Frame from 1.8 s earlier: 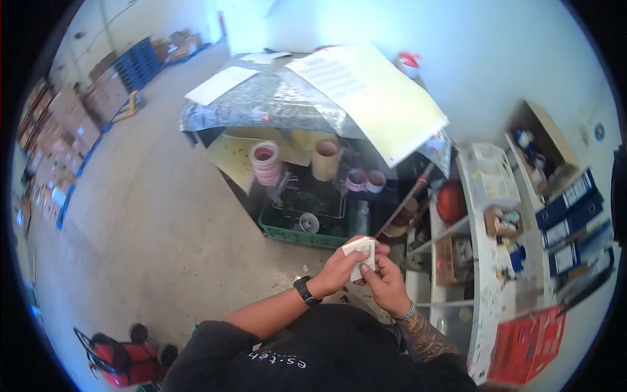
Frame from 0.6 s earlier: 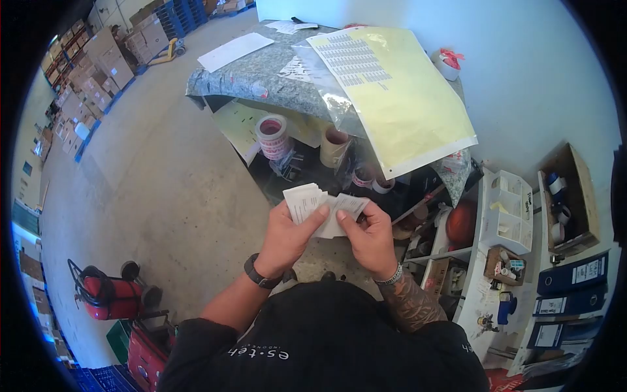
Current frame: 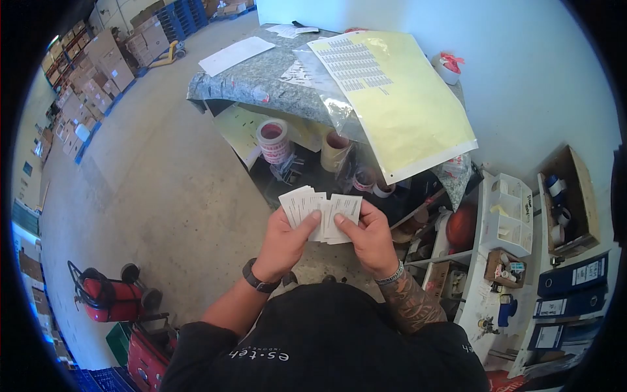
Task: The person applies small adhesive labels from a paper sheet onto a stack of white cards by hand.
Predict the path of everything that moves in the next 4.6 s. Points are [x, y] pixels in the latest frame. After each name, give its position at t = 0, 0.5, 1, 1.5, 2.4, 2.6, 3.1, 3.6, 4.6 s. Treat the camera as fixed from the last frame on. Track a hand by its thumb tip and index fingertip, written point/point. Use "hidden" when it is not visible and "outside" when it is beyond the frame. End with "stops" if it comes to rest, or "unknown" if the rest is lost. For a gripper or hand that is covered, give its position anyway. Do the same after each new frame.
stack of white cards: [320, 213] [323, 214] [319, 216] [320, 217] [324, 213] [327, 210] [325, 214] [326, 210] [307, 217]
right hand: [338, 216]/[333, 204] [342, 211]/[337, 201] [340, 214]/[335, 206] [336, 221]/[334, 212] [341, 216]/[341, 205] [352, 209]/[351, 198] [344, 214]/[341, 204] [340, 211]/[339, 201] [321, 245]/[342, 210]

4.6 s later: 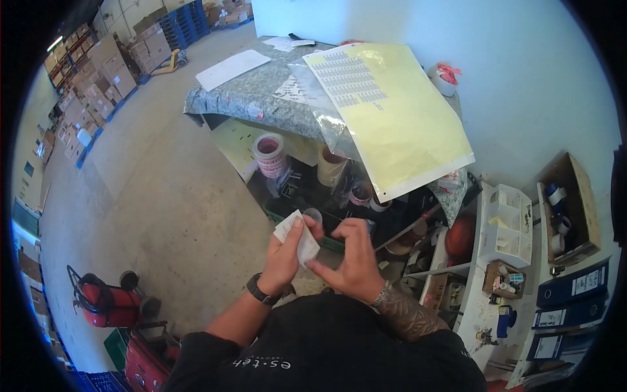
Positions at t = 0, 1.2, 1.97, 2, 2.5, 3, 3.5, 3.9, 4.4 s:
stack of white cards: [298, 236] [329, 248] [330, 238] [327, 237] [275, 194] [244, 163] [233, 148] [187, 140] [165, 102]
yellow label sheet: [390, 115] [390, 115] [390, 115] [390, 115] [390, 115] [390, 115] [350, 91] [293, 90] [283, 64]
left hand: [300, 224]/[318, 229] [327, 221]/[347, 236] [315, 234]/[339, 205] [318, 232]/[342, 209] [254, 172]/[294, 173] [239, 154]/[262, 156] [227, 141]/[248, 138] [177, 136]/[192, 125] [156, 99]/[171, 92]
right hand: [312, 263]/[333, 229] [330, 267]/[334, 233] [348, 237]/[342, 230] [347, 236]/[341, 231] [293, 193]/[293, 190] [339, 193]/[344, 154] [299, 130]/[296, 106] [216, 97]/[215, 83] [261, 66]/[269, 60]

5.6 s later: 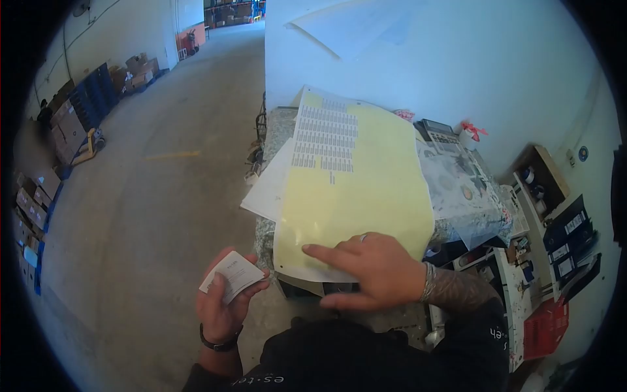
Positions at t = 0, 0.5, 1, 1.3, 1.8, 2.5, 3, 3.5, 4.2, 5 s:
stack of white cards: [232, 276] [257, 273] [279, 272] [277, 272] [288, 251] [290, 257] [289, 256] [295, 257] stops
yellow label sheet: [353, 186] [354, 194] [356, 200] [352, 200] [352, 200] [352, 200] [352, 200] [352, 200] [352, 200] [358, 199]
white printed card: hidden hidden hidden hidden hidden hidden hidden [296, 254] [384, 185] [404, 198]
small adhesive label: [332, 177] [332, 177] [332, 177] [335, 199] [337, 223] [303, 254] [295, 263] hidden hidden hidden
left hand: [210, 274]/[229, 245] [237, 271]/[257, 243] [263, 270]/[281, 244] [262, 272]/[282, 245] [274, 248]/[283, 222] [278, 256]/[285, 227] [277, 256]/[287, 227] [280, 252]/[295, 229] [295, 252]/[298, 230] [290, 249]/[292, 228]
right hand: [331, 292]/[319, 254] [343, 215]/[342, 195] [342, 214]/[342, 202] [341, 211]/[341, 204] [343, 229]/[346, 222] [315, 268]/[321, 265] [309, 277]/[306, 266] [324, 255]/[326, 229] [400, 170]/[394, 179] [358, 214]/[355, 189]

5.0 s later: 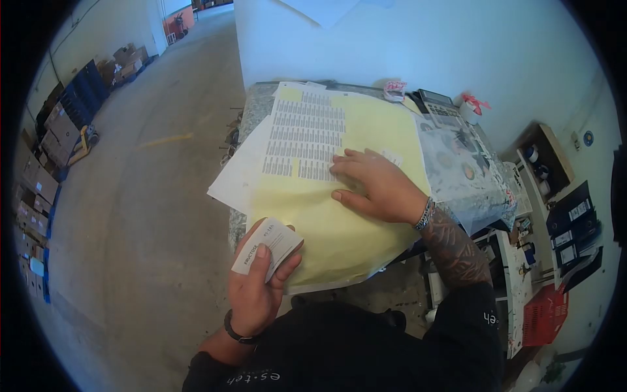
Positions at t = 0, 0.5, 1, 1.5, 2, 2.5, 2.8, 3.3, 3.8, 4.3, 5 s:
stack of white cards: [266, 249] [274, 256] [271, 240] [274, 240] [275, 242] [275, 241] [276, 240] [276, 239] [280, 238] [275, 245] [275, 243]
white printed card: [266, 249] [275, 256] [271, 240] [275, 240] [275, 242] [276, 241] [276, 240] [276, 239] [280, 239] [275, 245] [275, 244]
small adhesive label: hidden hidden hidden hidden hidden hidden hidden [337, 211] [329, 231] [299, 236] [290, 245]
right hand: [341, 200]/[338, 171] [347, 241]/[339, 201] [347, 231]/[339, 208] [350, 224]/[341, 209] [350, 224]/[346, 211] [347, 228]/[345, 215] [347, 226]/[345, 216] [347, 215]/[343, 207] [331, 234]/[336, 228] [306, 254]/[312, 241] [297, 253]/[299, 248]

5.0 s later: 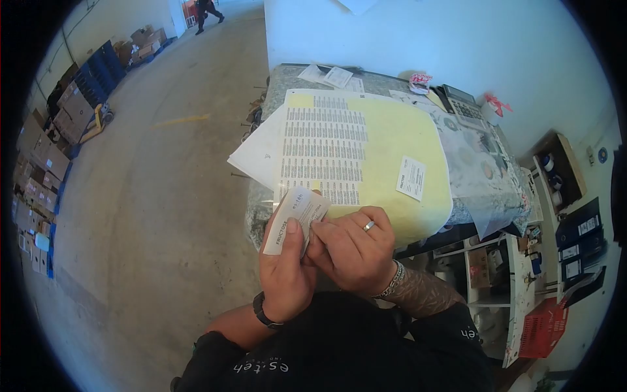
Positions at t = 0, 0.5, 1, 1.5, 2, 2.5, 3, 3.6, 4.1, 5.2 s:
stack of white cards: [296, 221] [296, 221] [288, 216] [302, 226] [287, 226] [278, 222] [278, 220] [277, 218] [281, 218] [295, 225]
white printed card: [296, 221] [296, 221] [288, 216] [307, 223] [405, 155] [414, 155] stops
small adhesive label: [312, 223] [311, 225] [297, 232] hidden hidden hidden hidden hidden hidden hidden
small adhesive label: hidden hidden hidden hidden hidden hidden hidden [355, 197] [370, 175] [313, 224]
left hand: [288, 223]/[299, 195] [288, 222]/[301, 192] [279, 216]/[290, 190] [297, 226]/[303, 198] [279, 224]/[289, 200] [269, 220]/[279, 196] [269, 218]/[278, 194] [269, 217]/[276, 194] [274, 217]/[280, 193] [287, 226]/[297, 198]
right hand: [319, 232]/[322, 227] [317, 235]/[321, 226] [315, 250]/[304, 226] [339, 221]/[341, 202] [422, 149]/[421, 141] [361, 214]/[360, 191] [365, 213]/[362, 196] [364, 206]/[364, 197] [385, 175]/[382, 172] [317, 241]/[321, 227]

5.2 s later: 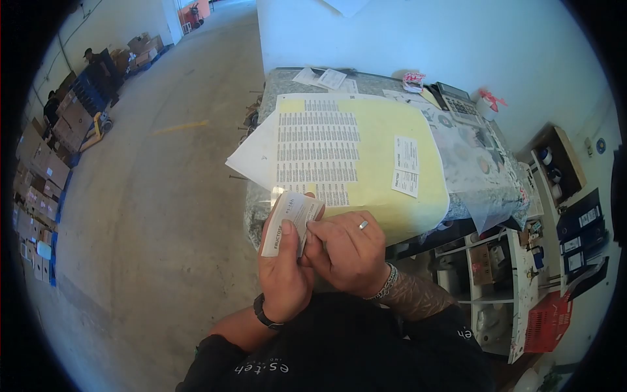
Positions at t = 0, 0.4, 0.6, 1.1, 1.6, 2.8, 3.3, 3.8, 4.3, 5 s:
stack of white cards: [291, 223] [290, 224] [288, 223] [294, 226] [308, 231] [287, 226] [273, 225] [271, 219] [274, 213] [287, 215]
white printed card: [291, 223] [290, 224] [288, 222] [295, 226] [316, 229] [408, 154] stops
small adhesive label: hidden hidden hidden hidden hidden hidden hidden [331, 168] [330, 177] [337, 185]
left hand: [284, 224]/[293, 197] [283, 224]/[293, 195] [283, 223]/[288, 194] [286, 225]/[294, 199] [307, 229]/[309, 204] [280, 221]/[289, 201] [263, 224]/[270, 201] [261, 218]/[269, 197] [263, 212]/[273, 186] [275, 212]/[290, 189]
right hand: [313, 238]/[316, 224] [309, 236]/[314, 225] [310, 242]/[311, 224] [336, 221]/[337, 193] [348, 219]/[353, 202] [359, 195]/[360, 178] [328, 212]/[328, 189] [349, 170]/[350, 166] [351, 170]/[348, 170] [349, 190]/[350, 182]

